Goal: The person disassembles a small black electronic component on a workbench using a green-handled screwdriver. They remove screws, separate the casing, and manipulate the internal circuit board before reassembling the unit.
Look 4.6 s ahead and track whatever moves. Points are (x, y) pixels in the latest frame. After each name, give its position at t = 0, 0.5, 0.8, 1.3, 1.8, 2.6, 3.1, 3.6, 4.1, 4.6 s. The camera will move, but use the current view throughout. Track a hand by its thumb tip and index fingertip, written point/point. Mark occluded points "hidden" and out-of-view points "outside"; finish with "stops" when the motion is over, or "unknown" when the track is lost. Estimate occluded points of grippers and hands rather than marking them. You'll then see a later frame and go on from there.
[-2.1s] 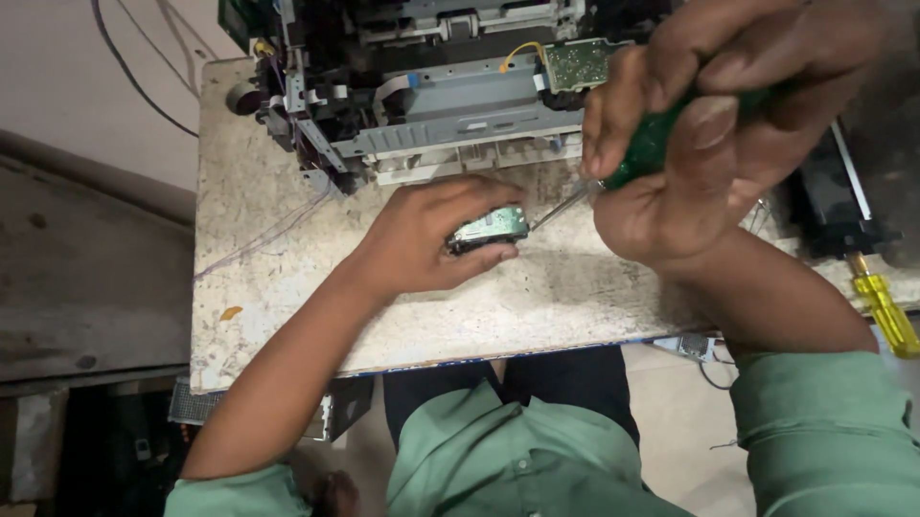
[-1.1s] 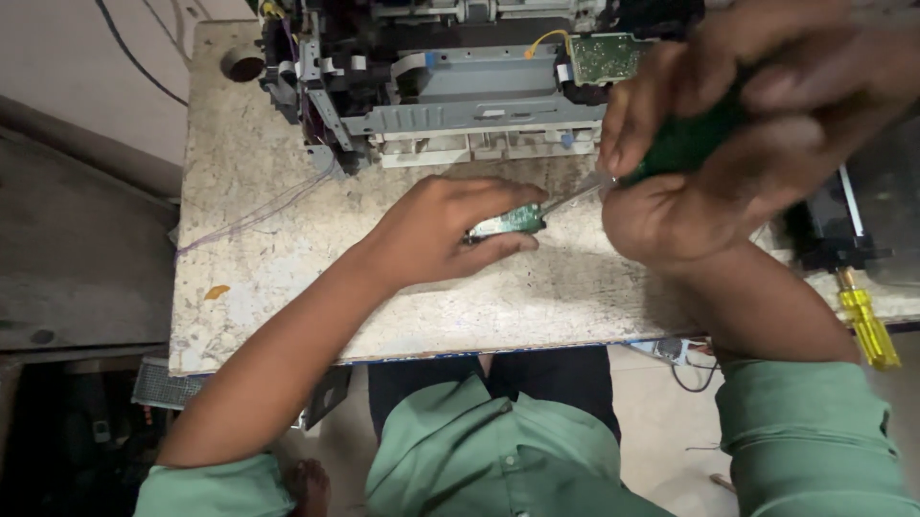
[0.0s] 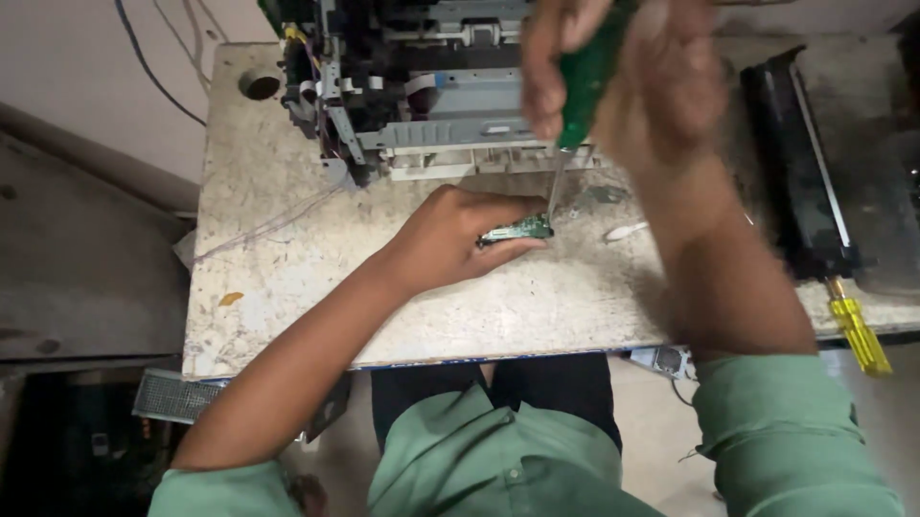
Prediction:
green-handled screwdriver: (582, 93) (611, 114) (624, 110) (613, 106) (610, 115) (641, 90) (714, 107) (715, 127) (699, 135) (686, 143)
small black component with green circuit board: (517, 231) (512, 217) (510, 213) (508, 207) (515, 213) (525, 227) (530, 235) stops
left hand: (538, 253)/(540, 208) (532, 238)/(536, 199) (530, 233)/(537, 193) (527, 226)/(534, 185) (538, 233)/(540, 192) (548, 250)/(545, 212) (549, 254)/(554, 212) stops
right hand: (666, 25)/(579, 53) (693, 69)/(680, 27) (666, 91)/(639, 53) (688, 88)/(627, 52) (669, 28)/outside (710, 9)/outside (837, 93)/(778, 50) (841, 117)/(782, 65) (815, 139)/(763, 82) (795, 122)/(759, 57)

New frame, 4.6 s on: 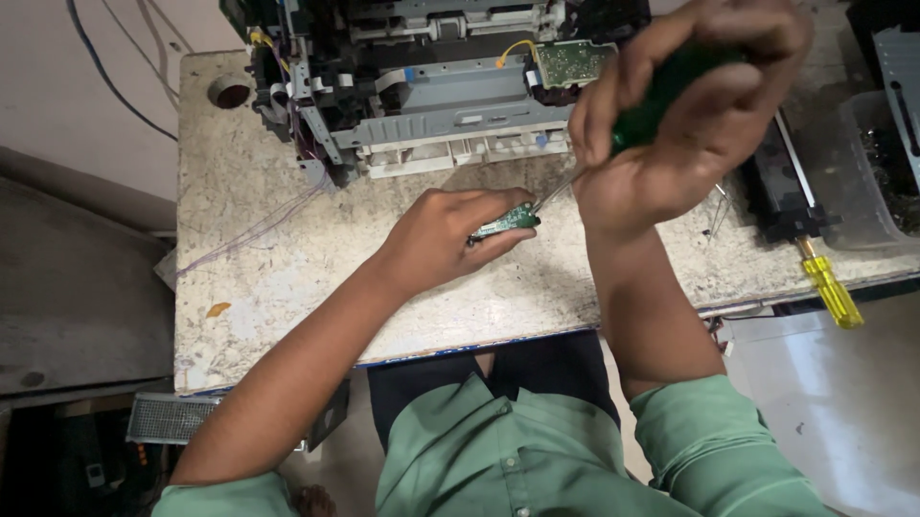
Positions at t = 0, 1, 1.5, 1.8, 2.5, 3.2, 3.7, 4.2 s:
green-handled screwdriver: (644, 118) (571, 100) (591, 70) (602, 60) (617, 77) (652, 28) (585, 66) (573, 90)
small black component with green circuit board: (507, 223) (497, 208) stops
left hand: (530, 241)/(529, 201) (519, 225)/(516, 189) stops
right hand: (739, 90)/(702, 32) (627, 17)/outside outside/(635, 20) (698, 3)/(628, 25) (686, 9)/(621, 27) outside/(664, 23) (641, 9)/(593, 12) (646, 44)/(589, 47)

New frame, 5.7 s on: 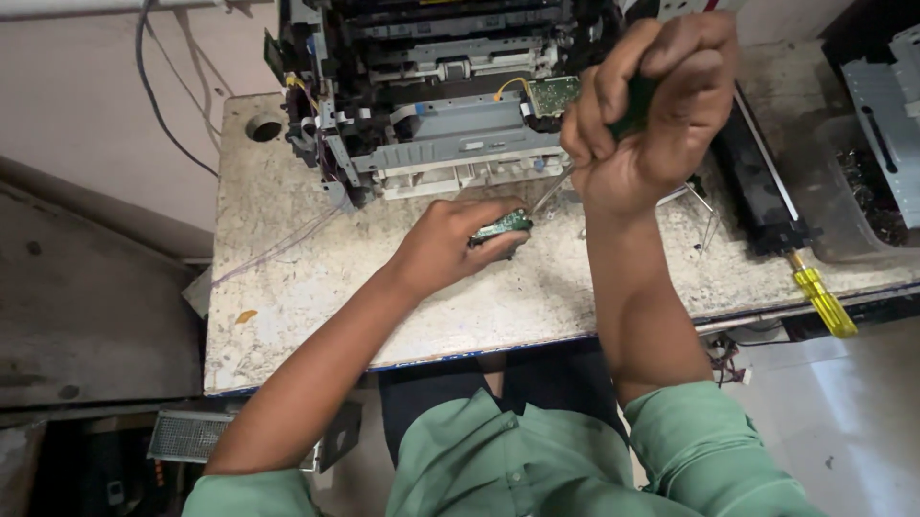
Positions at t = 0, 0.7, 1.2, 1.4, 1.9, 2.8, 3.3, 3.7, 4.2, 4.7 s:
green-handled screwdriver: (630, 112) (599, 94) (549, 87) (563, 80) (560, 112) (570, 106) (559, 98) (554, 111) stops
right hand: (713, 95)/(661, 63) (644, 46)/(620, 45) (599, 23)/(565, 48) (616, 14)/(572, 51) (608, 50)/(585, 34) (629, 101)/(587, 46) (608, 37)/(564, 23) (577, 60)/(566, 19) (591, 48)/(567, 22) (600, 66)/(566, 24)

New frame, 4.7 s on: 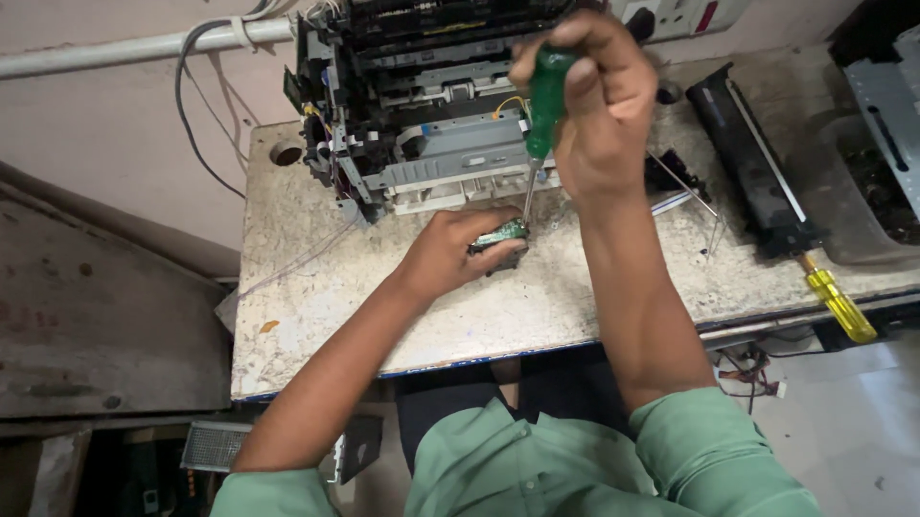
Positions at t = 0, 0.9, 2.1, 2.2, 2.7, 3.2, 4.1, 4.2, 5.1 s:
green-handled screwdriver: (543, 121) (545, 108) (549, 125) (553, 107) (554, 115) (560, 126) (527, 137) (511, 148) (553, 118)
small black component with green circuit board: (500, 238) (499, 239) (499, 247) (501, 247) (502, 248) (499, 247) (493, 329) (493, 329) (504, 342)
left hand: (521, 251)/(517, 217) (522, 251)/(520, 215) (502, 235)/(522, 222) (500, 237)/(523, 222) (509, 236)/(524, 223) (512, 233)/(519, 229) (429, 242)/(434, 237) (428, 234)/(437, 225) (472, 387)/(546, 362)
right hand: (581, 82)/(552, 46) (549, 117)/(550, 48) (561, 91)/(551, 47) (552, 116)/(556, 51) (542, 130)/(544, 76) (586, 106)/(592, 48) (522, 127)/(542, 99) (498, 139)/(508, 118) (537, 121)/(546, 98)

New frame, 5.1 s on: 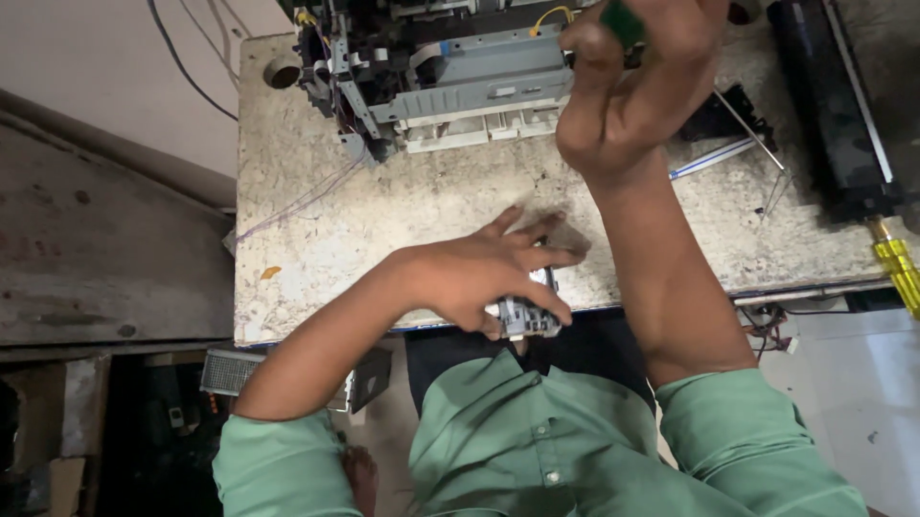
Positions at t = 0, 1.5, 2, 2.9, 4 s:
green-handled screwdriver: (618, 26) (625, 69) (608, 76) (579, 61) (559, 25)
small black component with green circuit board: (526, 304) (530, 175) (530, 176) (530, 179) (548, 200)
left hand: (485, 341)/(566, 321) (509, 165)/(550, 124) (508, 168)/(545, 126) (546, 182)/(562, 139) (557, 203)/(570, 156)
right hand: (594, 30)/outside (676, 69)/outside (664, 73)/outside (613, 54)/outside outside

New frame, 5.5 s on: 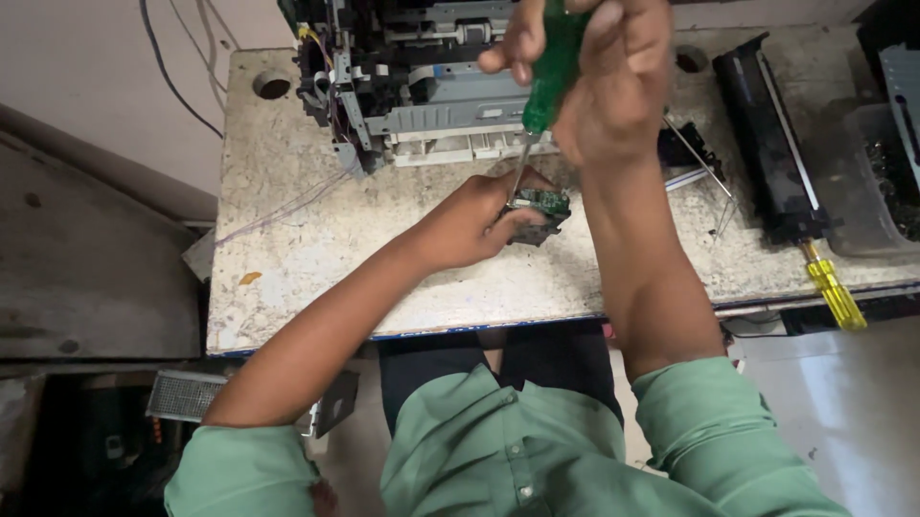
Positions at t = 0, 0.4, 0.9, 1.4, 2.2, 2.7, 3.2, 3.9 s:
green-handled screwdriver: (548, 86) (523, 112) (568, 68) (543, 73) (532, 82) (553, 51) (541, 76) (559, 83)
right hand: (611, 22)/(556, 27) (497, 81)/(511, 33) (676, 5)/outside (592, 14)/outside (563, 37)/(533, 4) (553, 104)/outside (593, 26)/(550, 8) (567, 60)/outside

